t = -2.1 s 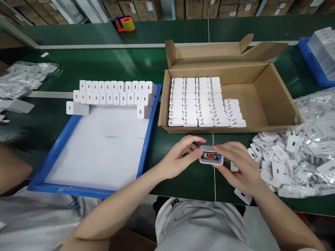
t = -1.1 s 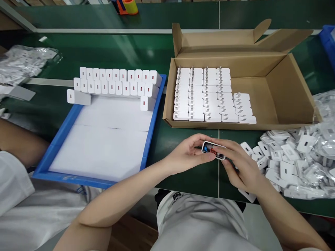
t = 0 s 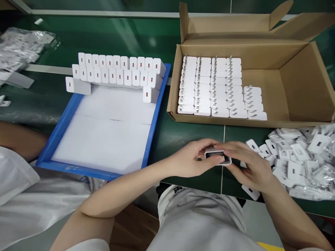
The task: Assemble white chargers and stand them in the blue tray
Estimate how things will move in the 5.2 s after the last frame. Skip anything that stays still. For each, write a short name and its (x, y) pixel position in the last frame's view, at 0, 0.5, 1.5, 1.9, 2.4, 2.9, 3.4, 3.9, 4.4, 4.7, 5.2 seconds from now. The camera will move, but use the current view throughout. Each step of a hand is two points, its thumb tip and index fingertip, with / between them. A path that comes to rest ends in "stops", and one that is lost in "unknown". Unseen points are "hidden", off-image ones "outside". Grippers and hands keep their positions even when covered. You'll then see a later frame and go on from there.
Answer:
white charger body: (218, 156) (222, 158) (222, 157) (222, 158) (221, 153) (221, 153) (222, 153) (223, 153) (224, 153) (225, 153) (224, 156)
white slotted charger cap: (252, 146) (252, 146) (252, 146) (252, 146) (252, 146) (248, 143) (245, 141) (227, 147) (229, 149) (225, 153) (224, 157)
left hand: (226, 159)/(227, 153) (222, 149)/(225, 140) (221, 149)/(231, 144) (222, 150)/(227, 144) (219, 142)/(225, 142) (221, 142)/(226, 142) (224, 144)/(227, 145) (223, 141)/(224, 154) (220, 141)/(222, 156) (219, 141)/(229, 149) (224, 153)/(232, 146)
right hand: (227, 163)/(225, 153) (223, 163)/(218, 157) (222, 163)/(220, 157) (221, 163)/(218, 158) (251, 145)/(257, 140) (247, 143)/(250, 140) (247, 144)/(245, 142) (232, 157)/(225, 153) (234, 157)/(228, 156) (229, 161)/(224, 159) (232, 157)/(234, 139)

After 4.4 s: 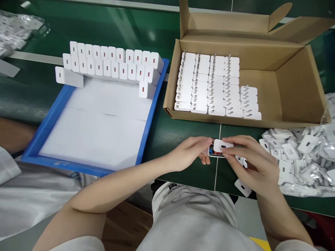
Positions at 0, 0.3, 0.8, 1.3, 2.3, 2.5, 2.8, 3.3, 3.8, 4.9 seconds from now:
white charger body: (218, 151) (219, 151) (219, 153) (217, 154) (218, 153) (218, 151) (215, 151) (190, 133) (134, 91) (136, 89)
white slotted charger cap: (223, 146) (219, 151) (218, 154) (220, 154) (219, 155) (217, 154) (211, 156) hidden hidden hidden
left hand: (216, 138)/(217, 153) (214, 139)/(223, 147) (219, 151)/(227, 144) (215, 153)/(230, 145) (219, 151)/(224, 147) (219, 150)/(225, 145) (218, 152)/(224, 144) (185, 134)/(189, 123) (130, 87)/(136, 89) (138, 83)/(141, 86)
right hand: (228, 155)/(223, 154) (223, 159)/(219, 157) (226, 155)/(229, 137) (224, 153)/(223, 143) (224, 154)/(225, 146) (221, 156)/(225, 147) (220, 155)/(222, 148) (230, 157)/(226, 140) (221, 163)/(219, 145) (216, 160)/(212, 147)

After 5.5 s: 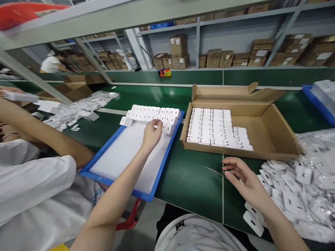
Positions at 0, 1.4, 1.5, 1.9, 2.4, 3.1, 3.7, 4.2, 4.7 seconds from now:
white charger body: hidden (244, 122) (236, 134) (214, 157) (215, 166) (219, 168) (219, 168) (215, 173) (212, 172)
left hand: (164, 122)/(165, 122) (211, 161)/(215, 161) (213, 163)/(218, 156) (214, 166)/(219, 154) (217, 177)/(215, 158) (218, 179)/(219, 161) (220, 180)/(220, 162) (217, 173)/(214, 168) (218, 173)/(212, 170)
right hand: (227, 171)/(223, 164) (250, 121)/(245, 119) (243, 134)/(238, 129) (221, 170)/(221, 160) (222, 176)/(222, 167) (226, 175)/(218, 163) (223, 176)/(218, 169) (222, 180)/(219, 164) (218, 180)/(215, 163)

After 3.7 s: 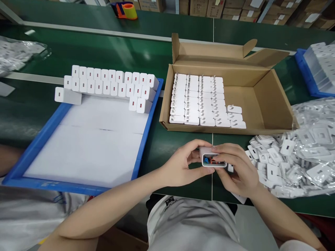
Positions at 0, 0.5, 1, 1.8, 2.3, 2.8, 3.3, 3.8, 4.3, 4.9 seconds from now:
white charger body: (214, 158) (209, 166) (203, 164) (202, 152) (200, 154) (201, 156) (201, 155) (202, 156) (201, 156) (204, 158)
white slotted charger cap: (230, 167) (230, 167) (230, 167) (233, 163) (232, 157) (223, 152) (208, 154) (207, 157) (206, 158) (208, 160)
left hand: (215, 173)/(214, 150) (213, 169)/(208, 160) (214, 167)/(205, 162) (204, 144)/(213, 146) (203, 144)/(213, 146) (202, 144)/(214, 147) (200, 145)/(213, 146) (204, 152)/(216, 149) stops
right hand: (217, 165)/(213, 160) (216, 169)/(219, 159) (211, 169)/(210, 154) (230, 163)/(232, 161) (239, 159)/(234, 158) (227, 158)/(228, 158) (217, 162)/(209, 159) (214, 164)/(213, 154) (213, 159)/(210, 147) (213, 161)/(213, 153)

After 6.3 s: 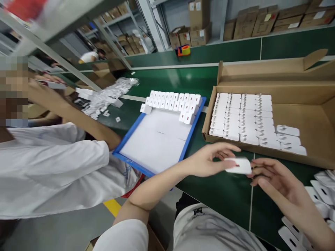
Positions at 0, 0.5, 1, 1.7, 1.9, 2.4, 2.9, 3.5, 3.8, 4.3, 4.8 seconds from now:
white charger body: (238, 166) (175, 117) (177, 116) stops
metal tweezers: hidden (243, 173) (246, 174) (248, 173) (250, 174) (247, 173) (251, 175) (243, 171) (246, 171) stops
bunch of white charger bodies: (290, 141) (290, 141) (290, 141) (290, 141) (294, 141) (292, 140) (211, 172) (205, 163) stops
left hand: (236, 163)/(240, 151) (171, 114)/(172, 114) unknown
right hand: (258, 179)/(255, 164) (254, 185)/(251, 169) (259, 179)/(255, 169) (276, 194)/(273, 194) (283, 198)/(277, 196) (275, 199)/(267, 196) (273, 206)/(268, 204) (267, 193)/(259, 190) (266, 197)/(258, 193) stops

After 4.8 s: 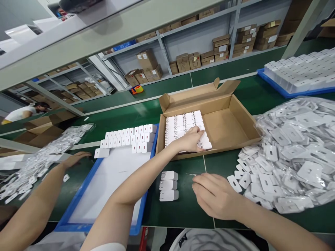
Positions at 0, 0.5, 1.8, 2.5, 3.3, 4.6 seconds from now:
metal tweezers: (197, 175) (197, 175) (209, 173) stops
bunch of white charger bodies: (205, 142) (205, 142) (184, 198) (184, 176) hidden (175, 171)
white charger body: hidden hidden hidden hidden (194, 175) (188, 184)
left hand: (205, 152)/(205, 136) (204, 151)/(206, 135) (179, 214)/(193, 178) (191, 192)/(194, 189) (192, 185)/(188, 174) (187, 181)/(195, 185)
right hand: (201, 190)/(195, 191) (201, 189)/(195, 190) (225, 163)/(222, 166) (210, 173)/(205, 176) (202, 182)/(194, 168) (197, 186)/(186, 174)

